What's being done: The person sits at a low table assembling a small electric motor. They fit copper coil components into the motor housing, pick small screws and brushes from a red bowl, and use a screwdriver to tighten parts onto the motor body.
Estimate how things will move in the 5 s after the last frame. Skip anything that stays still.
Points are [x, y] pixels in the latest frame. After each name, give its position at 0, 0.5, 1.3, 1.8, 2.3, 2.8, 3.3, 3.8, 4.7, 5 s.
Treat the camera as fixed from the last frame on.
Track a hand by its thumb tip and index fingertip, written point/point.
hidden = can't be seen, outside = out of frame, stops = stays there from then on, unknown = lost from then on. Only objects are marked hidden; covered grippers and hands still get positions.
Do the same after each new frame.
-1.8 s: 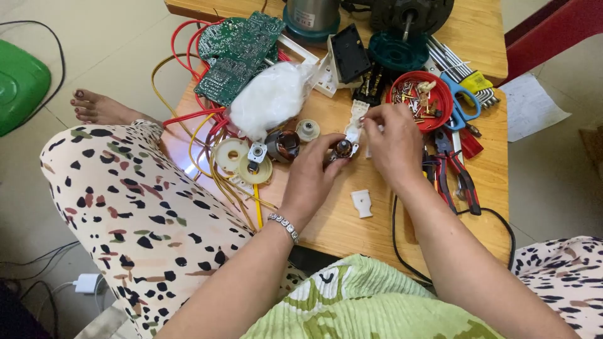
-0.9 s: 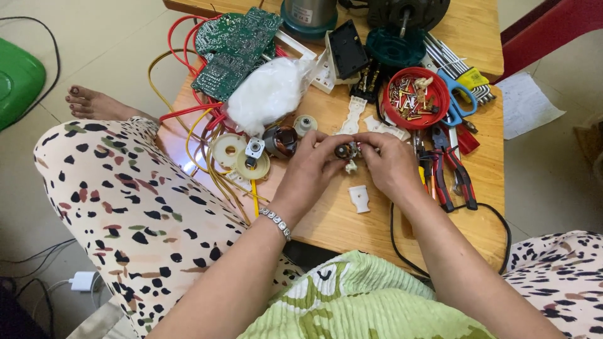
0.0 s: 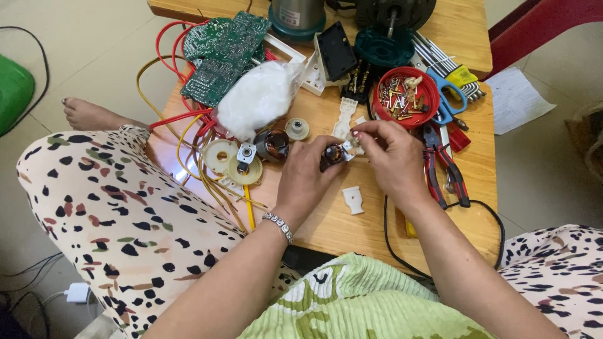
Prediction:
small cream plastic brush holder: [356, 138] hidden hidden hidden [351, 135] hidden hidden hidden hidden [370, 130]
left hand: [345, 168]/[338, 144] [337, 167]/[334, 142] [338, 166]/[333, 141] [339, 166]/[332, 140] [339, 167]/[332, 142] [339, 165]/[330, 141] [337, 166]/[328, 142] [335, 167]/[328, 141] [338, 165]/[332, 142] [337, 162]/[325, 138]
right hand: [360, 138]/[354, 131] [350, 151]/[349, 145] [347, 142]/[345, 136] [347, 139]/[348, 136] [355, 135]/[357, 127] [354, 147]/[344, 141] [344, 148]/[343, 143] [343, 144]/[342, 140] [354, 142]/[354, 138] [377, 134]/[374, 129]

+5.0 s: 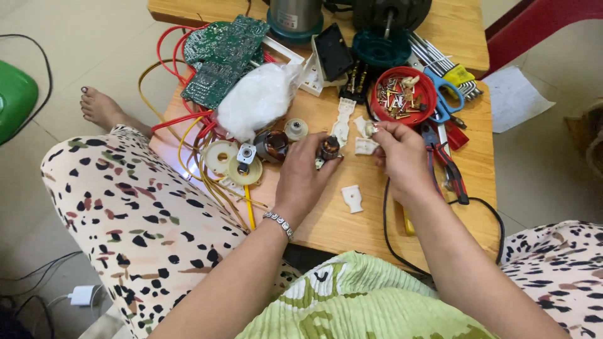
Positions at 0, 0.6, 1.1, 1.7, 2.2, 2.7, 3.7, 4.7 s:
small cream plastic brush holder: [371, 129] [375, 126] [394, 128] [394, 133] [421, 109] [428, 89] [418, 94] [417, 95]
right hand: [378, 133]/[375, 128] [382, 130]/[381, 123] [402, 131]/[397, 123] [401, 138]/[397, 133] [433, 108]/[435, 106] [442, 89]/[443, 90] [420, 96]/[426, 92] [351, 156]/[357, 143]

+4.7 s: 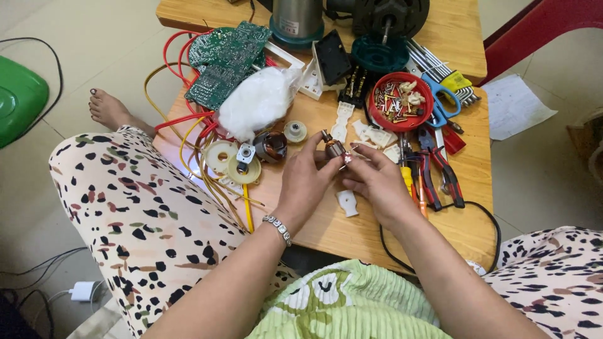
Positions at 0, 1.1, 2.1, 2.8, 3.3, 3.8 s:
left hand: [341, 162]/[321, 136] [332, 162]/[335, 135] [332, 167]/[327, 151] [333, 170]/[333, 155] [324, 165]/[323, 154] [316, 158]/[312, 143]
right hand: [348, 159]/[355, 147] [354, 158]/[352, 150] [355, 150]/[350, 152] [356, 145]/[349, 157] [338, 147]/[332, 158] [337, 148]/[331, 158]

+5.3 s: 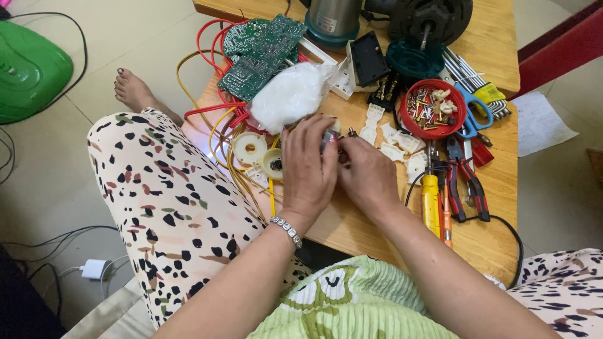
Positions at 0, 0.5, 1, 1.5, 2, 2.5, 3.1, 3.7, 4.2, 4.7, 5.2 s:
motor stator housing with copper coils: [328, 139] [342, 135] [334, 136] [325, 135] [324, 135] [323, 135] [322, 134] [328, 134] stops
silver metal motor end bracket: [277, 162] [277, 162] [277, 162] hidden hidden hidden hidden hidden [339, 161] [381, 144] [396, 137]
left hand: [332, 139]/[334, 119] [335, 144]/[337, 122] [335, 141]/[338, 117] [321, 134]/[325, 109] [322, 133]/[321, 111] [326, 135]/[325, 114] [321, 134]/[325, 115] [319, 131]/[322, 114] [316, 128]/[321, 112] [346, 147]/[329, 110] [343, 154]/[324, 118]
right hand: [335, 157]/[339, 153] [340, 152]/[348, 145] [338, 154]/[339, 145] [320, 170]/[322, 171] [308, 170]/[309, 175] [308, 172]/[310, 175] [308, 171]/[313, 169] [312, 171]/[311, 161] [330, 173]/[333, 164] [371, 147]/[373, 148] [385, 141]/[387, 139]

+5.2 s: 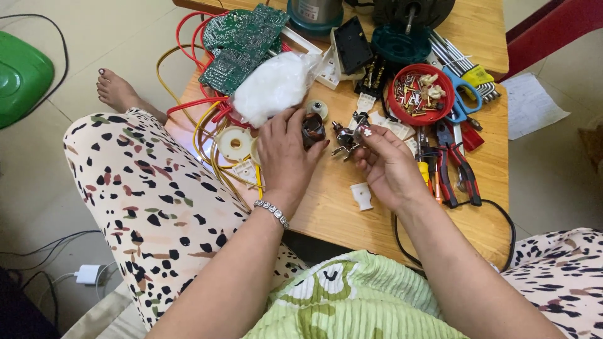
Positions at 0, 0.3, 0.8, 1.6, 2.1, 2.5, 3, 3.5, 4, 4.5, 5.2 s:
motor stator housing with copper coils: [312, 129] [330, 146] [335, 146] [332, 149] stops
silver metal motor end bracket: [361, 124] [367, 128] [364, 130] [345, 135] [343, 142] [341, 142] [339, 139] [337, 138] [335, 137] stops
left hand: [326, 147]/[304, 111] [338, 163]/[325, 131] [346, 163]/[325, 122] [342, 168]/[323, 111] [342, 169]/[323, 110] [341, 168]/[327, 112] [343, 166]/[328, 113] [344, 164]/[328, 114] [340, 164]/[327, 114] [343, 163]/[326, 110] [344, 159]/[330, 116]
right hand: [366, 132]/[368, 129] [379, 133]/[377, 130] [366, 136]/[375, 120] [346, 137]/[346, 119] [345, 143]/[349, 119] [343, 142]/[351, 119] [348, 141]/[353, 127] [351, 147]/[353, 131] [350, 148]/[350, 127] [347, 154]/[346, 129] [351, 156]/[350, 125]

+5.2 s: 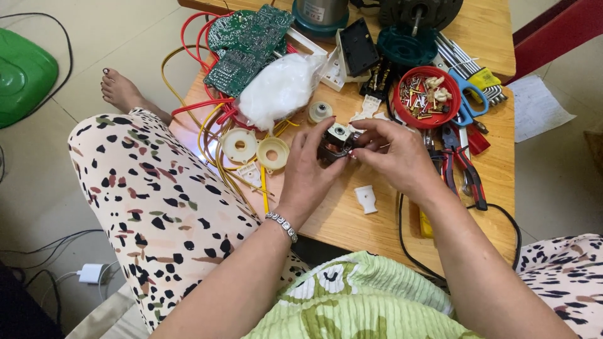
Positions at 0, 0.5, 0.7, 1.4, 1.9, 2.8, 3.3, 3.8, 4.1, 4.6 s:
motor rotor with shaft and mounting bracket: hidden [359, 141] [359, 141] [359, 141] [359, 141] [349, 149] [348, 147] [348, 147] [367, 126] [342, 128]
motor stator housing with copper coils: [334, 148] [328, 140] [330, 131] [327, 126] stops
silver metal motor end bracket: [340, 134] [331, 126] [323, 115] [321, 113] [318, 112] hidden hidden hidden hidden [312, 118]
left hand: [348, 160]/[334, 116] [348, 152]/[324, 113] [347, 137]/[319, 107] [307, 120]/[323, 126] [304, 118]/[321, 127] [301, 117]/[321, 127] [303, 118]/[320, 128] [303, 117]/[320, 128] [303, 118]/[321, 126] [306, 117]/[326, 125]
right hand: [355, 156]/[354, 125] [374, 141]/[377, 127] [385, 138]/[383, 129] [367, 147]/[379, 153] [384, 150]/[374, 160] [353, 151]/[367, 152] [343, 156]/[361, 144] [342, 154]/[365, 140] [374, 140]/[388, 118] [345, 148]/[360, 115]

